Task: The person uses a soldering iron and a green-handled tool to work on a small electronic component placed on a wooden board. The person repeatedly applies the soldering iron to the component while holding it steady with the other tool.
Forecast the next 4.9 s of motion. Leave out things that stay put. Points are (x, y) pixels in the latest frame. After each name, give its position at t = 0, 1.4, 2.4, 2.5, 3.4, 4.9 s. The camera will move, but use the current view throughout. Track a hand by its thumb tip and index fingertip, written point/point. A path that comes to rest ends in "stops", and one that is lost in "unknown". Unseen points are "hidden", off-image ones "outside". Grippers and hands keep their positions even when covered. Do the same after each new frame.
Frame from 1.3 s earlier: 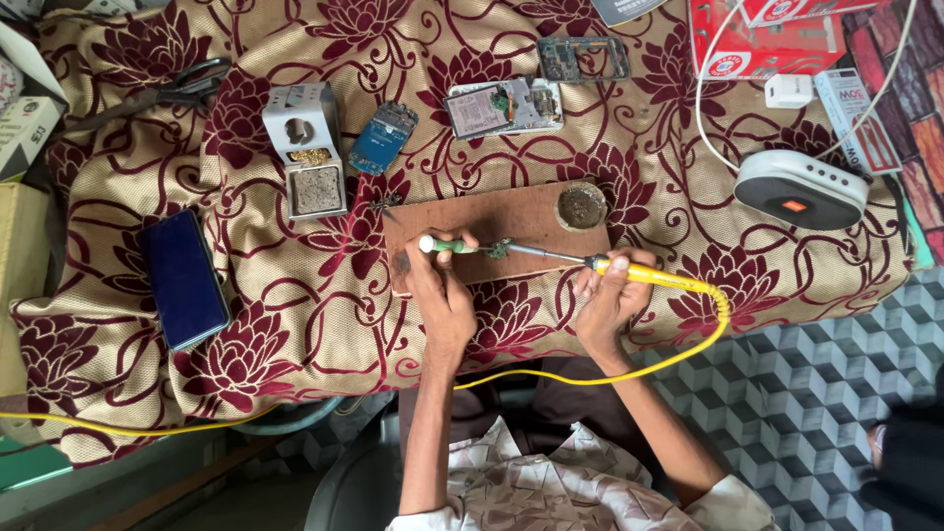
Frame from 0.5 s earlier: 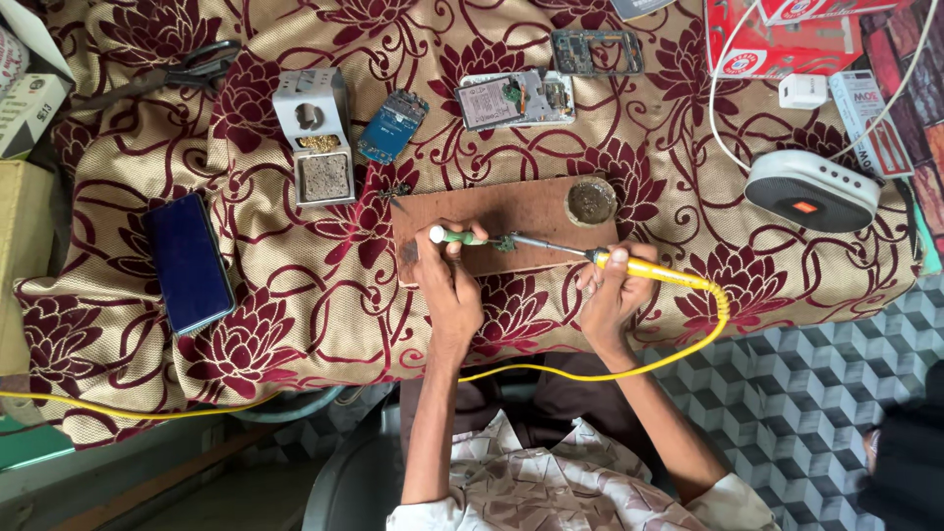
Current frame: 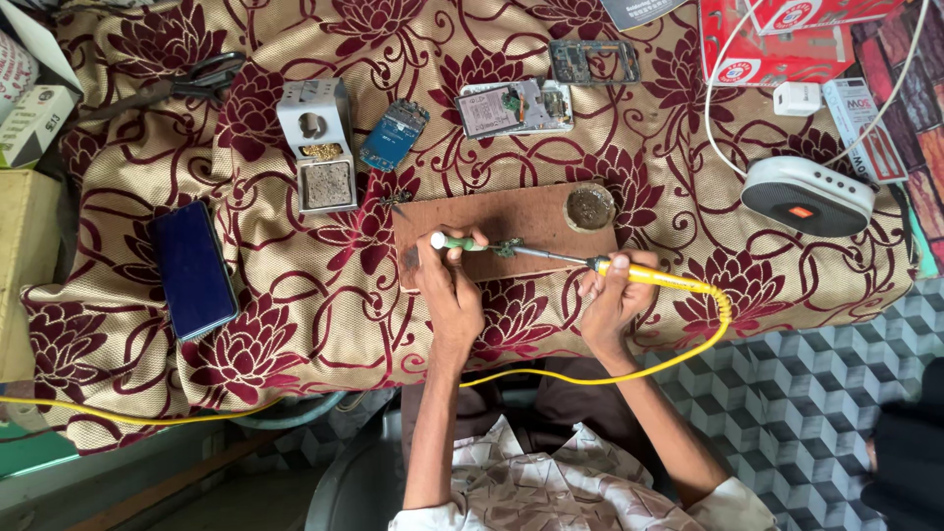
yellow soldering iron: (612, 267) (612, 265) (608, 274) (601, 278) (698, 255) (610, 272)
right hand: (621, 259)/(612, 263) (618, 250)/(610, 265) (612, 263)/(605, 273) (609, 266)/(606, 277) (732, 263)/(709, 248) (620, 270)/(609, 266)

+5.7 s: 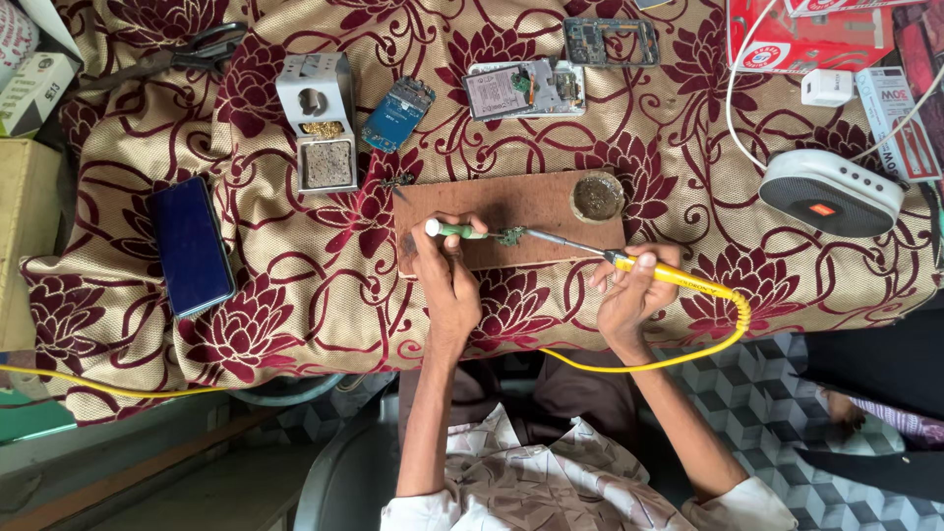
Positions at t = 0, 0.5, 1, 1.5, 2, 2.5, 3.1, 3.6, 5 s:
yellow soldering iron: (628, 263) (623, 262) (627, 260) (618, 249) (614, 252) (610, 249) (632, 251) (619, 259) (610, 263)
right hand: (647, 255)/(633, 253) (643, 254)/(631, 254) (641, 254)/(629, 252) (631, 239)/(617, 245) (625, 241)/(614, 248) (618, 238)/(607, 243) (653, 245)/(636, 242) (635, 250)/(621, 247) (624, 257)/(611, 256)

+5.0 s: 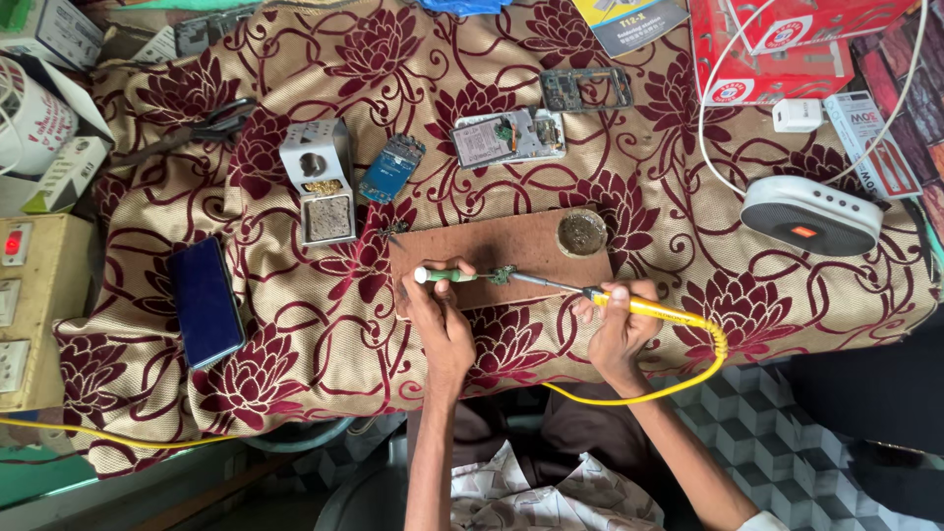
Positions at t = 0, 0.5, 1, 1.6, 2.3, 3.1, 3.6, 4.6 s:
yellow soldering iron: (605, 298) (597, 285) (685, 288) (665, 267) (622, 290) (624, 286) (606, 278) (605, 253)
right hand: (617, 292)/(606, 291) (600, 274)/(598, 279) (705, 281)/(693, 280) (676, 253)/(671, 260) (641, 276)/(629, 282) (641, 275)/(629, 284) (611, 270)/(610, 285) (583, 241)/(595, 268)

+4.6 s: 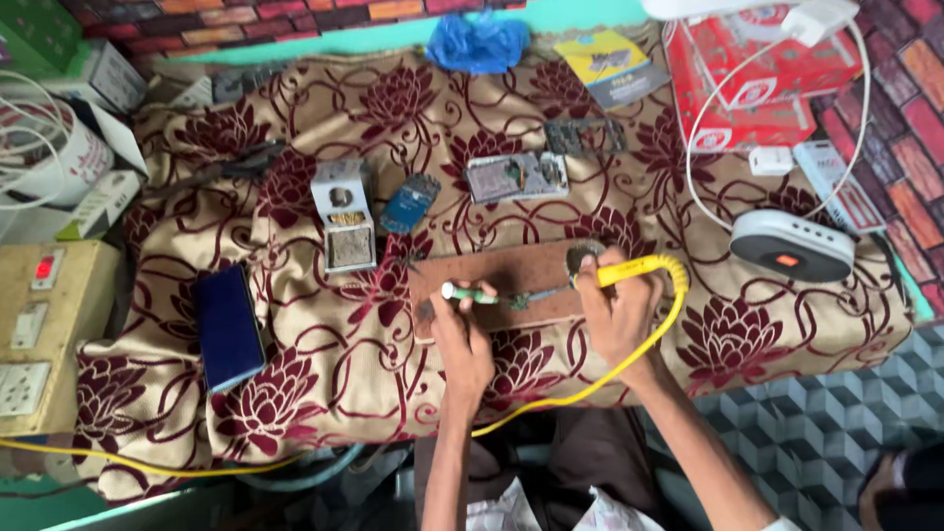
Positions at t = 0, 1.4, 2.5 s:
dark blue smartphone: (230, 326) (231, 326) (293, 334)
left hand: (465, 299)/(467, 287) (270, 344)/(198, 350) (318, 360)/(270, 351)

